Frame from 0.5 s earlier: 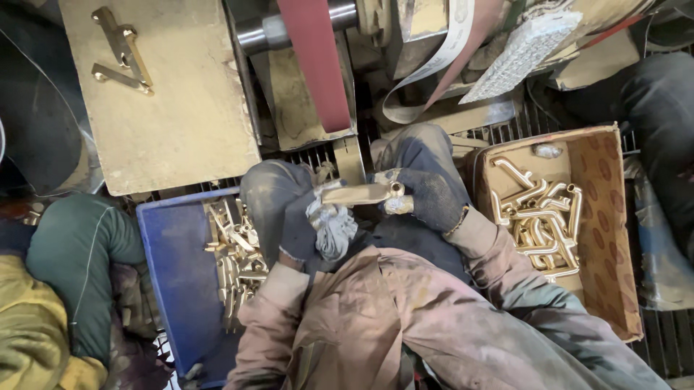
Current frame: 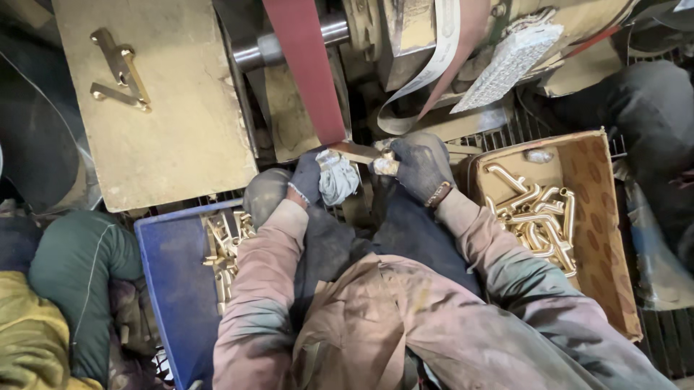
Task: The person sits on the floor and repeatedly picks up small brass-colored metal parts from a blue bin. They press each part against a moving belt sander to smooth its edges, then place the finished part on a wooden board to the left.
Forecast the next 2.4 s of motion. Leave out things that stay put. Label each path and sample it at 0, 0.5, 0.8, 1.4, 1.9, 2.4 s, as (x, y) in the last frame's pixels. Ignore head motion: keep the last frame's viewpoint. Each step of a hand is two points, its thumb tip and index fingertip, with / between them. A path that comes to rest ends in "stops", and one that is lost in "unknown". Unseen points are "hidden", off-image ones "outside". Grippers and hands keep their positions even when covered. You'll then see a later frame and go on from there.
brass door handle: (358, 153) (353, 149) (346, 147) (356, 146) (346, 143) (356, 147)
left hand: (333, 153)/(340, 151) (331, 149)/(336, 141) (318, 150)/(324, 143) (331, 147)/(336, 137) (318, 143)/(326, 135) (324, 146)/(330, 137)
right hand: (377, 162)/(383, 149) (372, 153)/(379, 140) (355, 147)/(362, 139) (377, 146)/(375, 139) (362, 142)/(363, 137) (370, 143)/(372, 140)

